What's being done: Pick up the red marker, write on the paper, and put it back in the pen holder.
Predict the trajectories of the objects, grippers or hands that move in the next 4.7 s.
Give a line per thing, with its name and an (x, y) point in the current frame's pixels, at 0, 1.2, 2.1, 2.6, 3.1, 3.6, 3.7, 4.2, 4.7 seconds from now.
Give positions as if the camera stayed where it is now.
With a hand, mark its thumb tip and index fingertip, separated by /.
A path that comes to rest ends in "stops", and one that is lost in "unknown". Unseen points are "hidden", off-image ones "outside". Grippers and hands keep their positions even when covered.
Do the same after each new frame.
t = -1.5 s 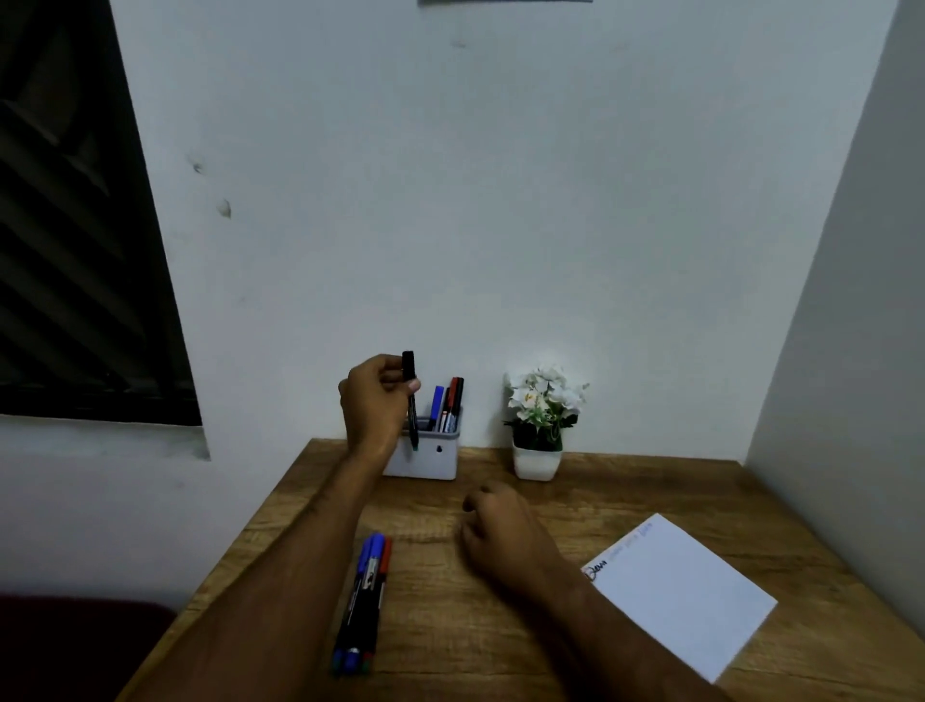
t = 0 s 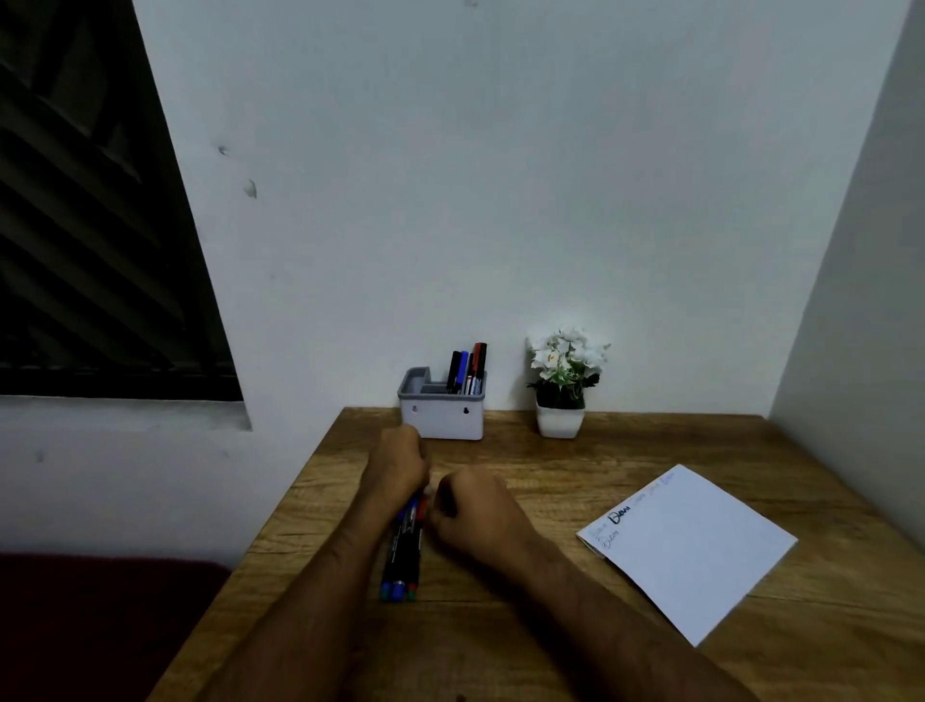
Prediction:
red marker: (416, 553) (462, 534) (594, 516) (670, 473) (697, 498) (680, 503) stops
red marker cap: (422, 511) hidden (508, 431) (519, 459) (530, 487) stops
left hand: (417, 468)/(421, 472) (465, 477)/(458, 477) (506, 424)/(510, 432) (542, 475)/(531, 469) (604, 506)/(634, 489) (602, 513)/(623, 485) stops
right hand: (434, 500)/(445, 519) (458, 513)/(466, 517) (584, 494)/(582, 521) (672, 472)/(655, 455) (660, 505)/(660, 507) (646, 509)/(647, 523) stops

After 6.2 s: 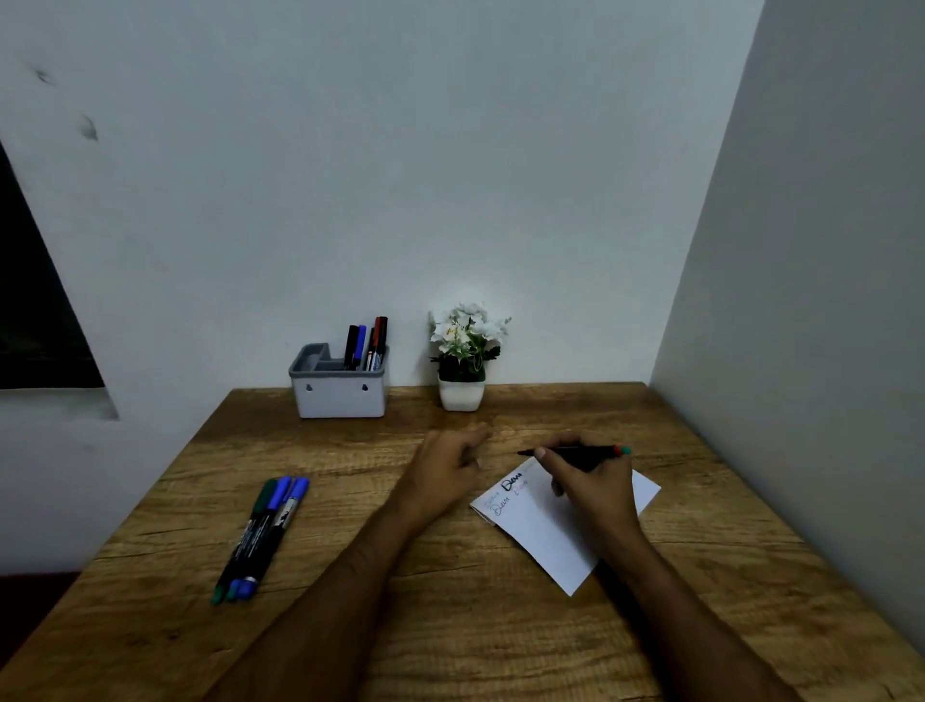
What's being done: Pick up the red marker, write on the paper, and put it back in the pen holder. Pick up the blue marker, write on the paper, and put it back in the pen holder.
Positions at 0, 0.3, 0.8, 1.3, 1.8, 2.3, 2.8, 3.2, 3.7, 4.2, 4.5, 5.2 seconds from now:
red marker: (577, 453) (552, 447) (537, 442) (523, 450) (507, 444) (432, 417) (328, 333) (317, 321) (342, 347) stops
red marker cap: hidden hidden hidden (447, 417) (474, 420) (412, 378) (318, 298) (309, 288) (344, 338) stops
thick blue marker: (275, 537) (275, 537) (275, 537) (275, 537) (275, 537) (275, 537) (275, 537) (275, 537) (275, 537) (275, 537) (277, 544) (371, 500)
wide blue marker cap: (299, 489) (299, 489) (299, 489) (299, 489) (299, 489) (299, 489) (299, 489) (299, 489) (299, 489) (299, 489) (315, 480) (354, 459)
left hand: (474, 461)/(488, 426) (428, 449)/(428, 456) (445, 421)/(447, 411) (441, 415)/(438, 411) (464, 414)/(462, 404) (424, 392)/(407, 366) (324, 309)/(312, 292) (313, 298)/(303, 282) (331, 352)/(327, 338) (320, 442)/(319, 432) (305, 467)/(311, 466) (343, 450)/(349, 439)
right hand: (541, 448)/(541, 448) (552, 440)/(536, 431) (534, 449)/(533, 437) (522, 450)/(521, 449) (510, 446)/(508, 446) (440, 432)/(443, 443) (374, 422)/(381, 406) (370, 393)/(377, 391) (368, 397)/(376, 398) (352, 443)/(359, 452) (314, 487)/(329, 492) (342, 478)/(363, 491)

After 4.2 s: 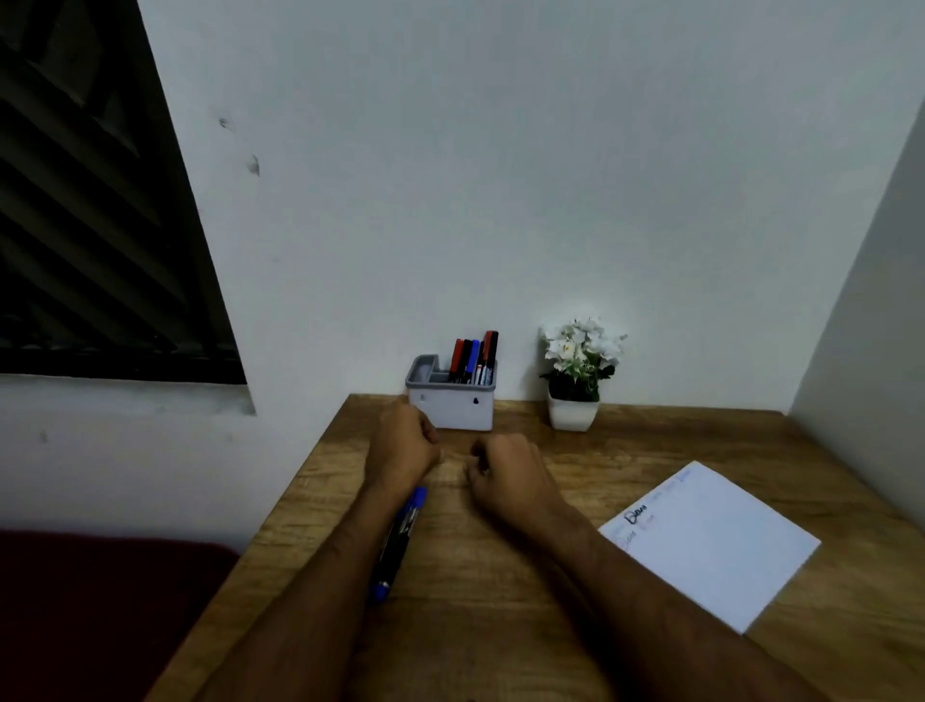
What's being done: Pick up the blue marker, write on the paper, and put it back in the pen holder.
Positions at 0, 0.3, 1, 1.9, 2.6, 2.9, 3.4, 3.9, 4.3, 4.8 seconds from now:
thick blue marker: (399, 544) (399, 551) (489, 519) (579, 509) (720, 455) (740, 475) (707, 484) (708, 488) (706, 487) (713, 482)
wide blue marker cap: (418, 498) (434, 492) (472, 476) (540, 476) (545, 483) stops
left hand: (437, 455)/(438, 445) (424, 479)/(430, 478) (461, 466)/(467, 455) (546, 470)/(532, 470) (596, 474)/(617, 456) (637, 512)/(653, 492) (640, 516)/(654, 493) (640, 516)/(650, 494) stops
right hand: (470, 459)/(475, 468) (436, 501)/(448, 507) (463, 495)/(483, 510) (551, 473)/(565, 500) (681, 461)/(680, 433) (698, 472)/(698, 486) (668, 498)/(678, 504) (669, 502)/(681, 512) (667, 502)/(681, 512) (677, 494)/(687, 506)

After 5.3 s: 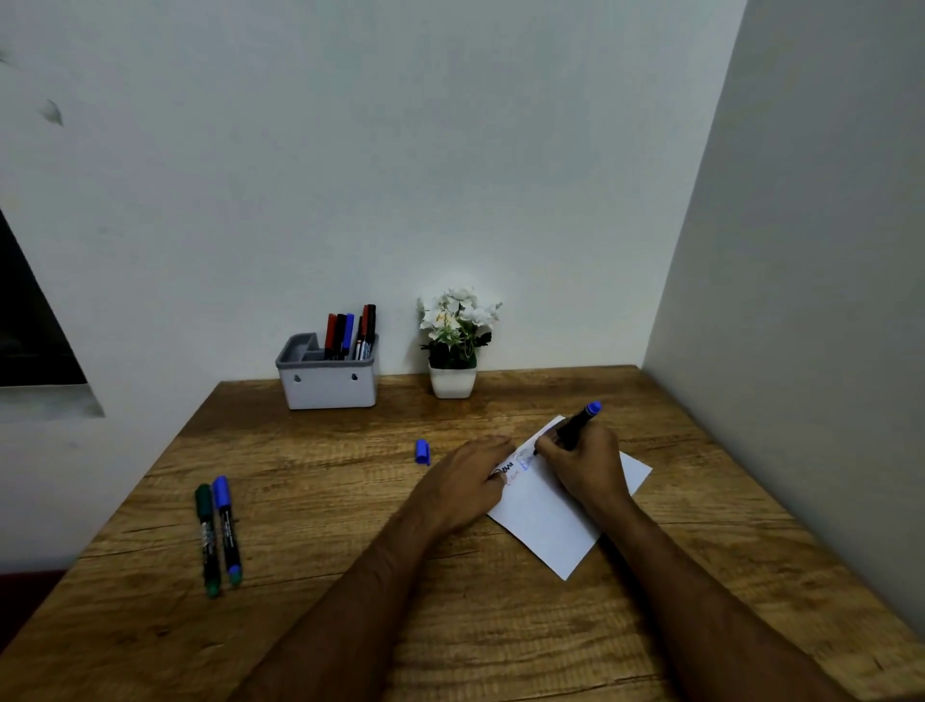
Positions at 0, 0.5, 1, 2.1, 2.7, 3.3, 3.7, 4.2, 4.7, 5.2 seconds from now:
thick blue marker: (569, 428) (579, 424) (559, 404) (482, 428) (478, 422) (403, 405) (331, 361) (308, 322) (325, 347) (330, 354)
wide blue marker cap: (422, 452) (422, 452) hidden (427, 391) (440, 394) (374, 372) (321, 328) (307, 292) (325, 339) (333, 349)
left hand: (501, 468)/(509, 433) (502, 465)/(510, 435) (455, 425)/(457, 423) (422, 381)/(418, 379) (434, 385)/(431, 379) (392, 388)/(385, 376) (337, 344)/(320, 326) (312, 304)/(303, 292) (311, 341)/(297, 332) (251, 426)/(228, 411)
right hand: (542, 442)/(545, 451) (551, 434)/(552, 446) (534, 401)/(534, 393) (474, 433)/(485, 433) (467, 419)/(474, 425) (393, 407)/(402, 402) (335, 366)/(331, 355) (313, 327)/(310, 331) (329, 340)/(329, 337) (265, 468)/(281, 467)

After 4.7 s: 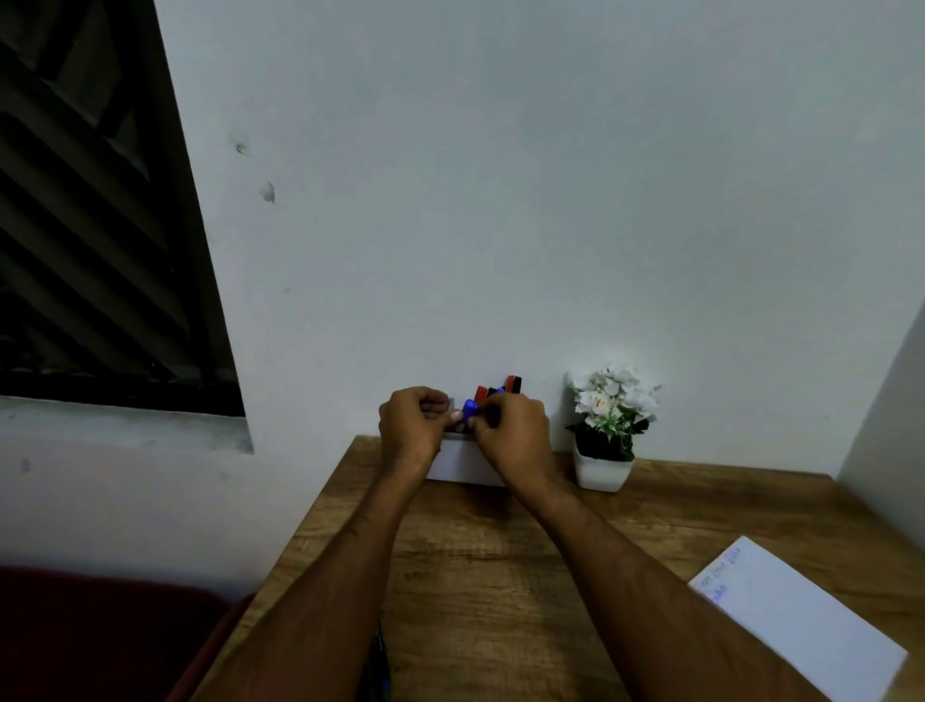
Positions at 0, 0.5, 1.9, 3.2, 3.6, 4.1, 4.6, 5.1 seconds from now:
slim blue marker: (380, 659) (380, 659) (546, 579) (851, 528) (872, 564) (820, 568) (808, 567) (807, 564)
slim blue marker cap: (366, 573) (366, 573) (518, 503) hidden (584, 567) stops
left hand: (461, 415)/(446, 402) (399, 504)/(378, 482) (508, 521)/(521, 519) (592, 536)/(587, 531) (692, 589)/(705, 562) (688, 594)/(703, 559) stops
right hand: (478, 415)/(476, 411) (413, 557)/(428, 558) (524, 556)/(534, 567) (780, 531)/(767, 517) (793, 552)/(790, 554) (755, 569)/(751, 568) (743, 573)/(749, 587) (745, 567)/(746, 581)

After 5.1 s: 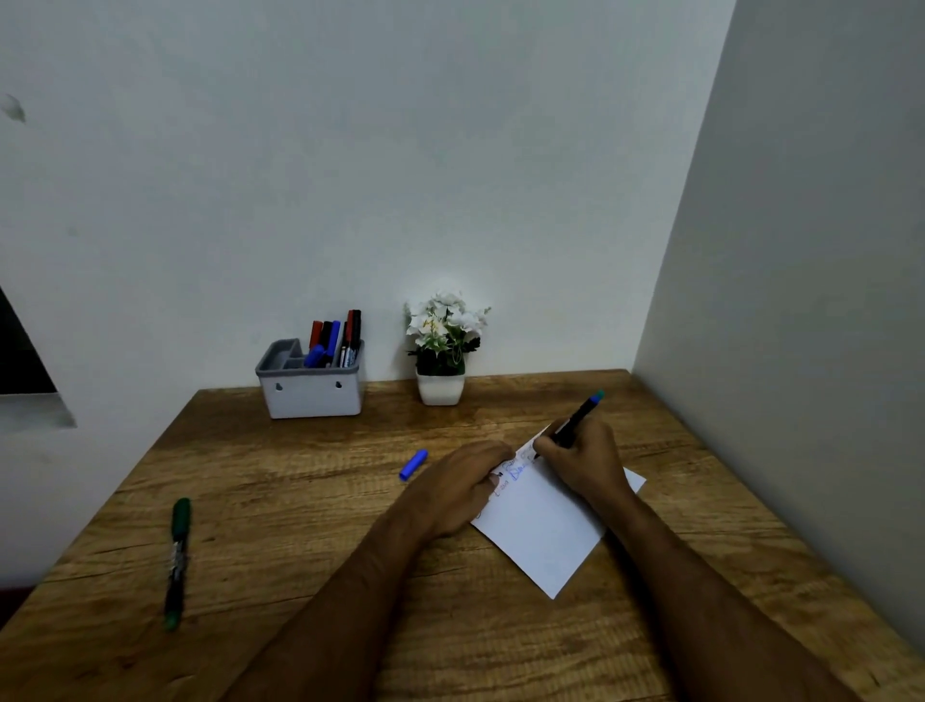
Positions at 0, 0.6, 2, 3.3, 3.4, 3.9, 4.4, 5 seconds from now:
slim blue marker: (571, 424) (575, 421) (578, 414) (490, 425) (486, 435) (481, 441) (478, 435) (356, 407)
slim blue marker cap: (413, 463) (413, 463) hidden (416, 409) (416, 408) (411, 413) (441, 423) (341, 367)
left hand: (494, 469)/(510, 440) (495, 471)/(510, 443) (479, 454)/(492, 424) (412, 403)/(404, 400) (410, 401)/(403, 399) (406, 406)/(396, 405) (429, 416)/(424, 410) (355, 383)/(336, 360)
right hand: (541, 440)/(540, 450) (549, 438)/(550, 448) (538, 418)/(541, 415) (488, 431)/(486, 416) (484, 439)/(479, 433) (480, 445)/(475, 439) (467, 435)/(465, 440) (368, 421)/(362, 411)

